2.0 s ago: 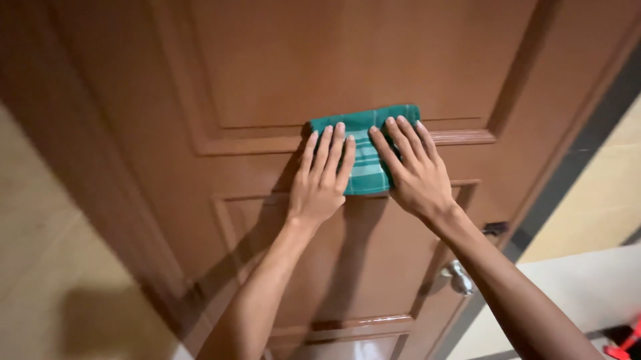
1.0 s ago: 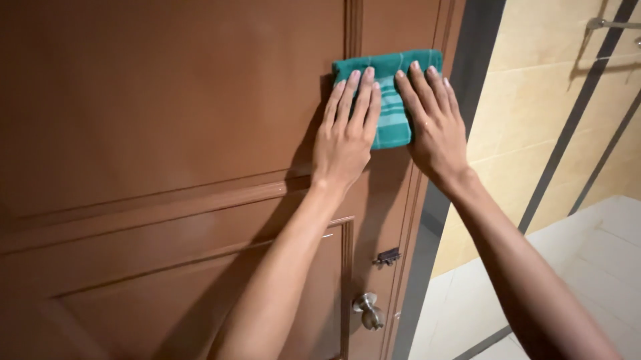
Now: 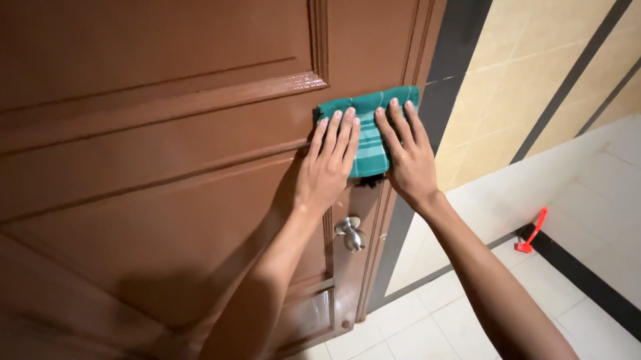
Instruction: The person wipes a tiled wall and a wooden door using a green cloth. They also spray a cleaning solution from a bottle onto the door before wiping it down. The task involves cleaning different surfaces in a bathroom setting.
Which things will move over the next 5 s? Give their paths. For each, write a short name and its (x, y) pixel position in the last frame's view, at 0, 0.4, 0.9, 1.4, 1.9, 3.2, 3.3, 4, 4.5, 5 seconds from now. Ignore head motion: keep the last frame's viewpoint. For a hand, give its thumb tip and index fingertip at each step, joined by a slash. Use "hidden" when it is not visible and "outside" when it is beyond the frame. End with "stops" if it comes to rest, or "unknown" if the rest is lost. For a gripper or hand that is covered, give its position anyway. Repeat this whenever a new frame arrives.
green checked cloth: (368, 134) (378, 175) (376, 171) (318, 127) (263, 123) (238, 71) (231, 78) (219, 128) (301, 145) (246, 159)
left hand: (346, 152)/(353, 117) (356, 190)/(363, 161) (355, 180)/(363, 155) (289, 141)/(296, 109) (230, 138)/(235, 107) (204, 77)/(200, 50) (197, 85)/(193, 58) (190, 148)/(186, 117) (276, 160)/(278, 128) (214, 173)/(216, 144)
right hand: (392, 148)/(380, 111) (400, 184)/(387, 155) (398, 193)/(387, 156) (345, 142)/(330, 105) (294, 133)/(272, 100) (271, 79)/(251, 38) (255, 92)/(241, 48) (250, 130)/(224, 102) (323, 157)/(310, 122) (282, 185)/(257, 138)

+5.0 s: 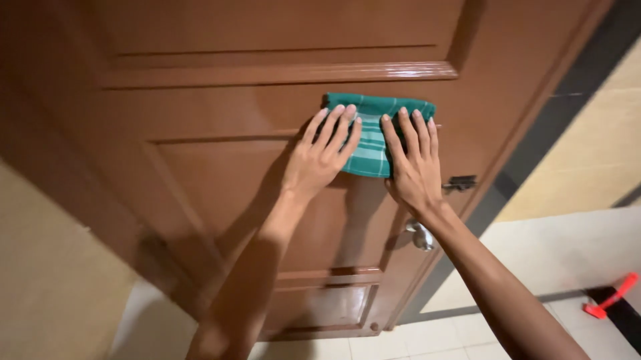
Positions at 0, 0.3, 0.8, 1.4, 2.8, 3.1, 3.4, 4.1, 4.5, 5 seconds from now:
green checked cloth: (374, 135) (301, 124) (195, 128) (177, 127) (282, 130) (356, 136) (439, 143) (495, 174) (486, 187) (475, 136)
left hand: (345, 142)/(355, 118) (267, 136)/(278, 108) (153, 148)/(164, 112) (149, 143)/(141, 110) (250, 149)/(256, 112) (323, 153)/(331, 117) (400, 159)/(419, 121) (461, 184)/(480, 152) (456, 195)/(470, 168) (444, 141)/(461, 110)
right hand: (394, 165)/(387, 118) (332, 154)/(310, 106) (233, 152)/(199, 108) (207, 134)/(177, 104) (314, 135)/(291, 108) (377, 143)/(366, 114) (460, 152)/(457, 116) (504, 187)/(508, 155) (507, 201)/(498, 170) (490, 161)/(496, 117)

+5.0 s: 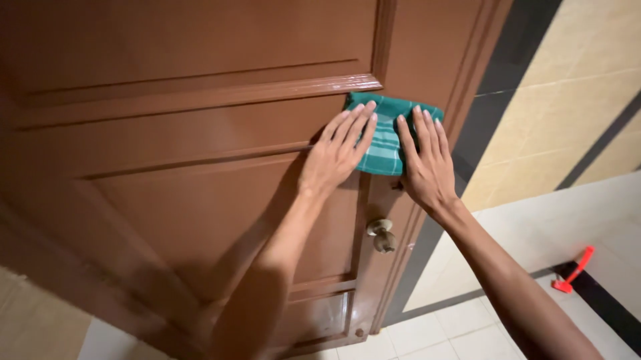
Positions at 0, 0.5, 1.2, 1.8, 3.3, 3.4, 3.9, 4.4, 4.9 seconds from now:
green checked cloth: (388, 136) (233, 113) (83, 129) (64, 160) (25, 92) (26, 93) (72, 150) (109, 234) (122, 261)
left hand: (360, 143)/(370, 113) (201, 123)/(200, 88) (71, 176)/(32, 100) (42, 197)/(19, 145) outside outside (55, 193)/(17, 134) (102, 276)/(71, 223) (106, 292)/(84, 251)
right hand: (406, 160)/(403, 117) (272, 137)/(244, 88) (124, 155)/(74, 96) (108, 168)/(52, 132) (84, 123)/(2, 52) (81, 124)/(1, 54) (108, 159)/(53, 120) (134, 244)/(91, 214) (146, 265)/(108, 244)

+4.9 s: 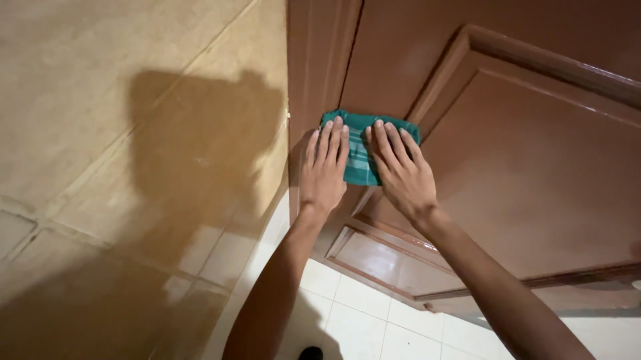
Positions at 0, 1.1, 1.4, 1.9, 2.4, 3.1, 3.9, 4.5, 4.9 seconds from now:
green checked cloth: (365, 148) (479, 149) (556, 178) (598, 199) (465, 153) (421, 153) (578, 212) (421, 156) (384, 151)
left hand: (335, 165)/(342, 126) (441, 152)/(465, 118) (509, 178)/(544, 147) (549, 192)/(606, 168) (422, 155)/(454, 123) (391, 167)/(400, 131) (530, 205)/(584, 184) (386, 157)/(411, 127) (354, 162)/(364, 129)
right hand: (383, 161)/(371, 129) (505, 162)/(504, 127) (585, 194)/(588, 158) (601, 231)/(635, 190) (482, 177)/(488, 139) (447, 164)/(436, 129) (582, 242)/(609, 207) (437, 180)/(440, 144) (407, 167)/(394, 132)

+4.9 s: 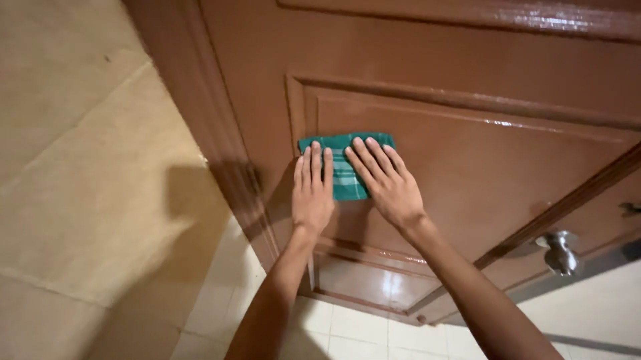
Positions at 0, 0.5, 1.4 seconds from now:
green checked cloth: (347, 166) (424, 186) (465, 186)
left hand: (322, 181)/(324, 149) (397, 199)/(402, 168) (429, 191)/(454, 160)
right hand: (371, 177)/(351, 148) (455, 196)/(435, 167) (482, 203)/(483, 173)

